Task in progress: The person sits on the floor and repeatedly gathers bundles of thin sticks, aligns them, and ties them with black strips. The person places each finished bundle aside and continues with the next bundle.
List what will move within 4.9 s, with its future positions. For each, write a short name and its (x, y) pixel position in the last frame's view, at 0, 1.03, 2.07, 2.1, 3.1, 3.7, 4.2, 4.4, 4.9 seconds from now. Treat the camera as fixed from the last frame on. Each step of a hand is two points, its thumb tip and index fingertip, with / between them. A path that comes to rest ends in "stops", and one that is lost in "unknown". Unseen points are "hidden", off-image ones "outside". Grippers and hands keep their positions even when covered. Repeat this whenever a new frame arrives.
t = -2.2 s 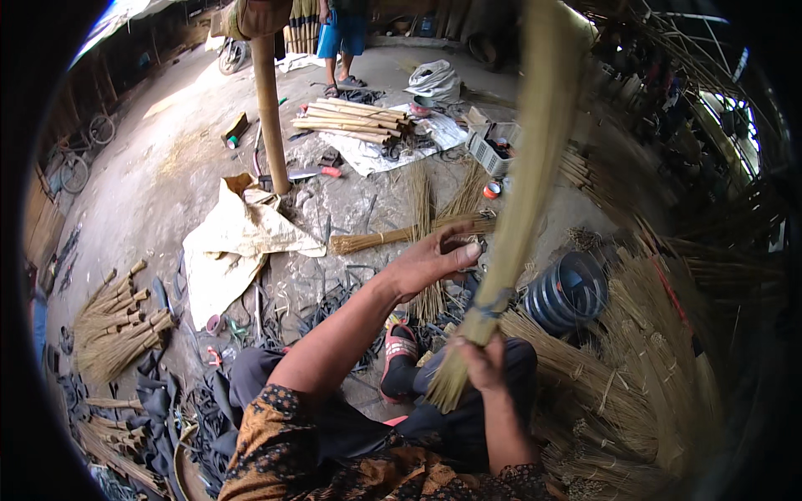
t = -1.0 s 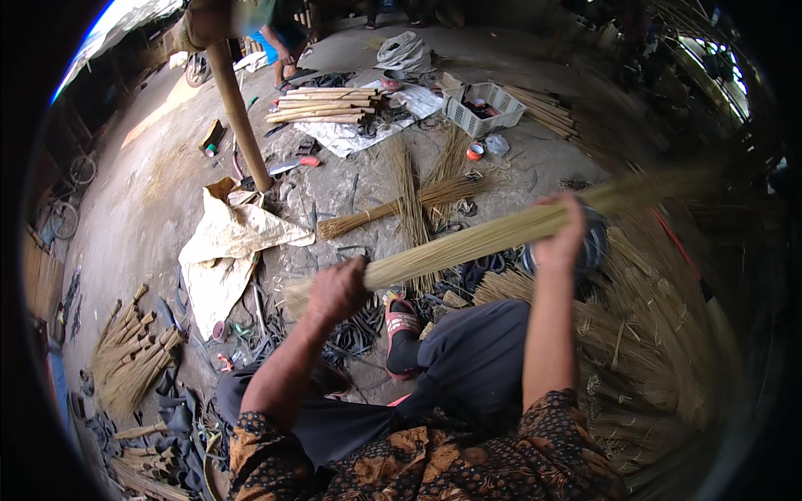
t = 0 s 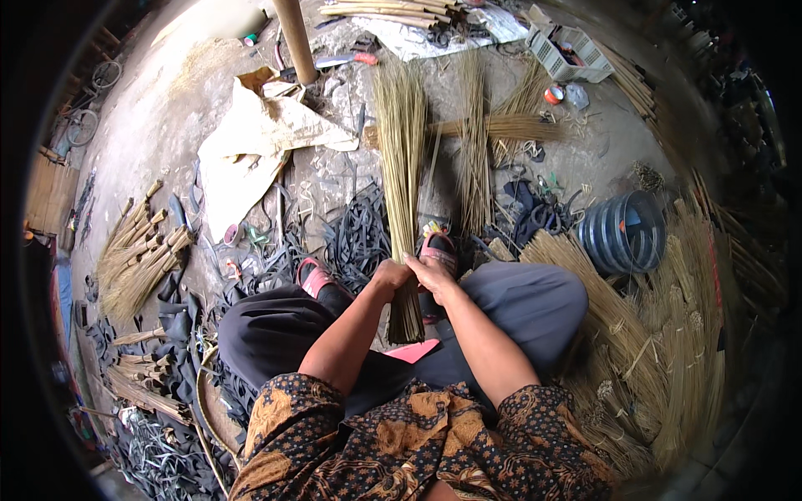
bundle of thin sticks: (401, 200) (410, 215) (397, 220) (397, 220) (395, 221) (388, 200) (370, 154) (406, 151) (481, 165)
bundle of thin sticks: hidden hidden (420, 214) (421, 214) (424, 209) (627, 111) (515, 156) (523, 186) (523, 186)
left hand: (418, 266)/(414, 272) (413, 276)/(416, 270) (411, 275)/(415, 274) (411, 275)/(415, 274) (408, 273)/(412, 278) (401, 274)/(393, 284) (396, 254)/(387, 266) (413, 256)/(404, 262) (436, 278)/(432, 250)
right hand: (403, 255)/(406, 266) (415, 264)/(414, 263) (413, 263)/(413, 266) (414, 264)/(414, 266) (418, 263)/(417, 267) (603, 140)/(607, 147) (516, 252)/(532, 249) (523, 210)/(557, 196) (425, 166)/(414, 167)

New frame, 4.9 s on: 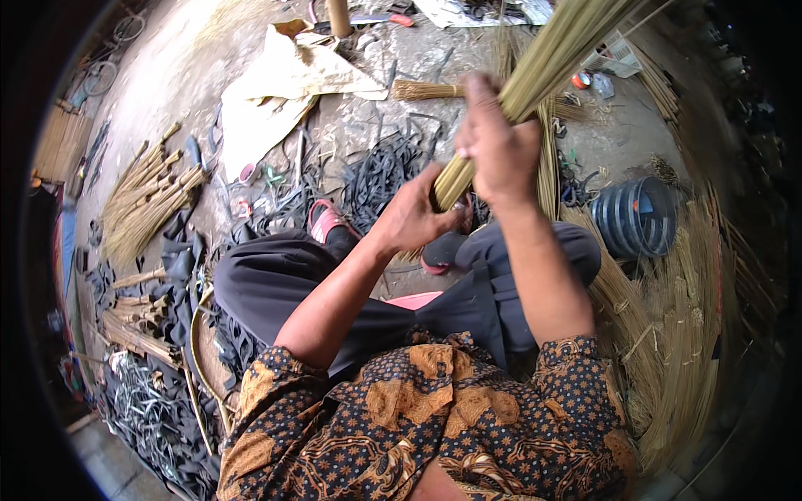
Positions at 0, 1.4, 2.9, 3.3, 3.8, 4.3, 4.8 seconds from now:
bundle of thin sticks: (516, 100) (523, 101) (547, 82) (557, 96) (453, 64) (408, 69) (411, 58)
black rubber strip: hidden hidden hidden hidden hidden (396, 192) (398, 144)
left hand: (460, 210)/(458, 183) (462, 214)/(452, 205) (483, 193)/(478, 183) (457, 169)/(439, 155) (393, 123)/(375, 119) (345, 128)/(327, 126) (341, 122)/(329, 121)
right hand: (470, 82)/(458, 86) (477, 116)/(461, 113) (531, 91)/(496, 80) (513, 83)/(488, 91) (437, 117)/(419, 119) (396, 201)/(389, 199) (396, 149)/(394, 143)

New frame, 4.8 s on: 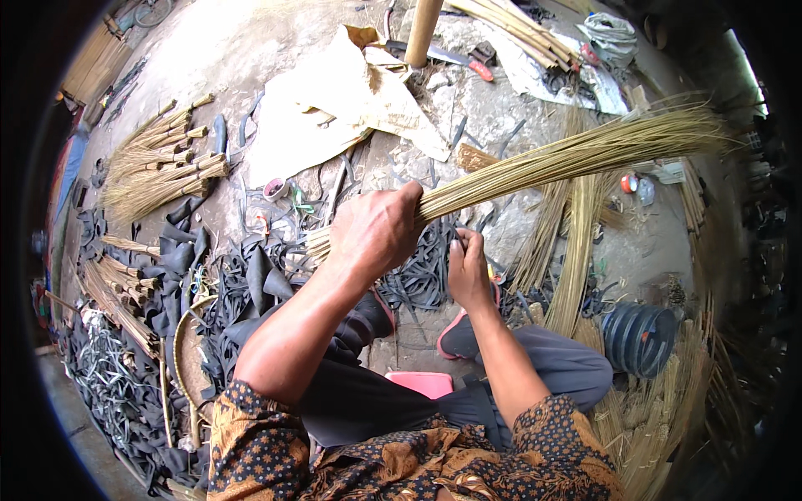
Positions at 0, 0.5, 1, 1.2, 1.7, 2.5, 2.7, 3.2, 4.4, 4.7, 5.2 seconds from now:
bundle of thin sticks: (520, 172) (556, 219) (550, 225) (583, 249) (595, 268) (531, 215) (562, 206) (603, 250) (553, 218) (618, 293) (588, 274)
black rubber strip: (459, 238) (468, 233) (471, 261) (481, 284) (487, 295) (452, 269) (461, 273) (483, 296) (470, 291) (487, 325) (479, 291)
left hand: (419, 217)/(404, 209) (446, 240)/(439, 197) (459, 256)/(444, 243) (472, 304)/(463, 282) (481, 329)/(471, 309) (445, 260)/(433, 249) (457, 283)/(450, 266) (482, 329)/(472, 311) (469, 274)/(444, 283) (499, 340)/(494, 343) (473, 309)/(466, 284)
right hand: (455, 243)/(453, 234) (477, 239)/(489, 208) (486, 293)/(482, 286) (497, 308)/(491, 311) (501, 296)/(506, 283) (467, 310)/(457, 324) (490, 331)/(487, 337) (503, 302)/(499, 292) (508, 347)/(499, 354) (508, 304)/(504, 295) (492, 285)/(498, 271)

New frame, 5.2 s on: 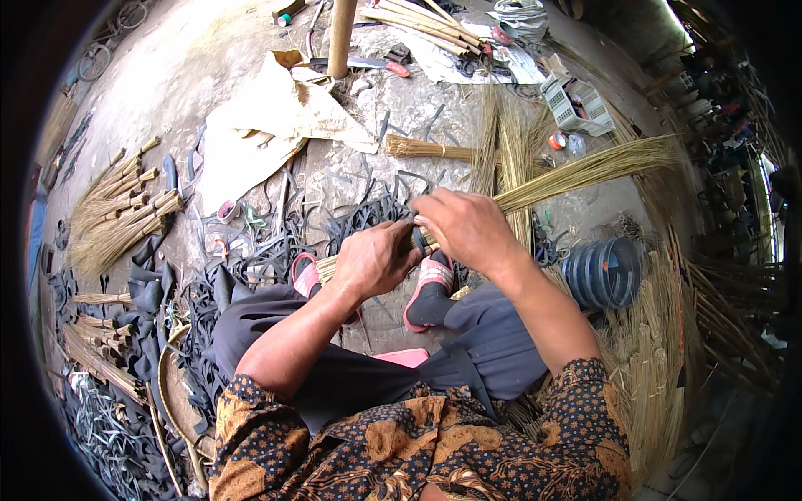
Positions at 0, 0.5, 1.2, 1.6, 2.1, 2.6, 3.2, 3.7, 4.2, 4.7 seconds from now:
bundle of thin sticks: (514, 199) (481, 163) (444, 129) (444, 130) (404, 149) (370, 155) (326, 163) (288, 159) (50, 189) (115, 187)
black rubber strip: (417, 235) (410, 234) (409, 201) (419, 201) (435, 283) (417, 288) (373, 253) (400, 269) (80, 183) hidden
left hand: (417, 255)/(406, 237) (420, 241)/(402, 232) (414, 206)/(414, 207) (428, 211)/(424, 189) (465, 188)/(446, 209) (420, 198)/(405, 224) (390, 232)/(386, 251) (417, 263)/(409, 258) (112, 175)/(121, 187) (223, 222)/(227, 223)
right hand: (425, 223)/(427, 210) (428, 238)/(430, 232) (426, 222)/(436, 209) (434, 230)/(441, 195) (399, 317)/(410, 324) (436, 284)/(436, 248) (414, 294)/(427, 272) (412, 299)/(427, 263) (445, 262)/(449, 243) (574, 235)/(575, 230)

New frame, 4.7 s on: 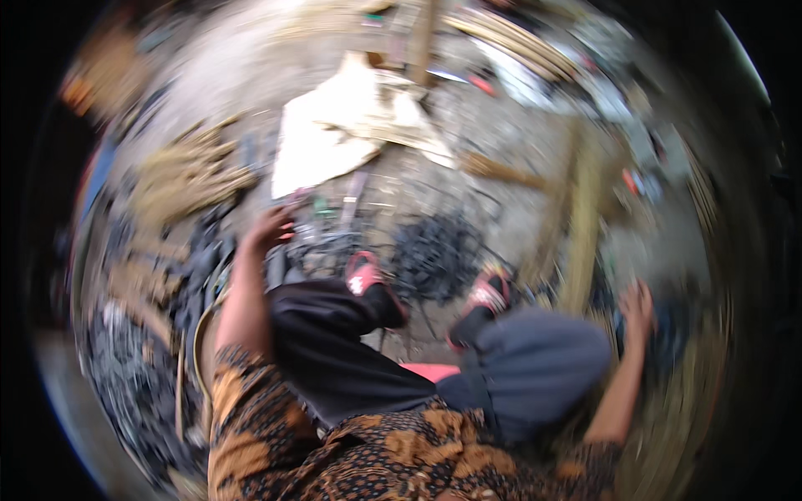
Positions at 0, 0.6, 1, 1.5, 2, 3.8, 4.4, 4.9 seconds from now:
bundle of thin sticks: (583, 232) (583, 232) (590, 240) (659, 232) (414, 176) (575, 227) (506, 216) (505, 222)
left hand: (291, 208)/(295, 209) (274, 218)/(275, 223) (293, 209)/(289, 213) (366, 187)/(362, 183) (529, 179)/(524, 156) (491, 330)/(489, 315) (483, 307)/(479, 306) (484, 298)/(480, 301)
right hand: (631, 286)/(634, 280) (546, 292)/(584, 298) (560, 299)/(566, 302) (619, 273)/(621, 276) (473, 253)/(498, 227) (502, 251)/(495, 260) (481, 278)/(476, 281) (492, 274)/(483, 283)

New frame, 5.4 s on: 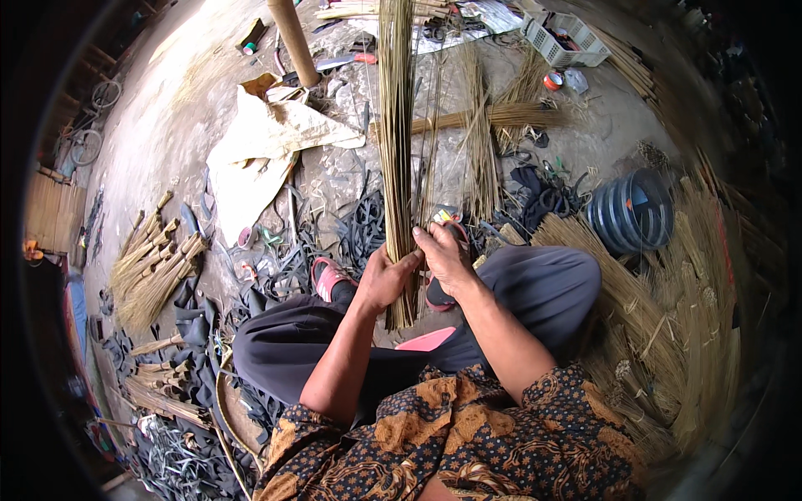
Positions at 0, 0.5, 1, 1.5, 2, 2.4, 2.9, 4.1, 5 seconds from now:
bundle of thin sticks: (396, 163) (405, 152) (373, 138) (389, 131) (455, 116) (432, 156) (439, 141) (413, 104) (340, 121)
few loose thin sticks: (427, 169) (432, 161) (480, 152) (480, 162) stops
left hand: (418, 254)/(419, 253) (421, 242)/(423, 238) (400, 235)/(393, 238) (405, 243)/(397, 249) (437, 235)/(426, 208) (419, 263)/(416, 246) (423, 275)/(417, 272) (345, 191)/(327, 186) (307, 192)/(289, 196)
right hand: (415, 229)/(407, 230) (418, 223)/(411, 220) (478, 182)/(473, 189) (446, 153)/(456, 147) (396, 162)/(395, 163) (376, 224)/(370, 218) (395, 192)/(386, 186) (419, 174)/(413, 177) (418, 254)/(420, 253)

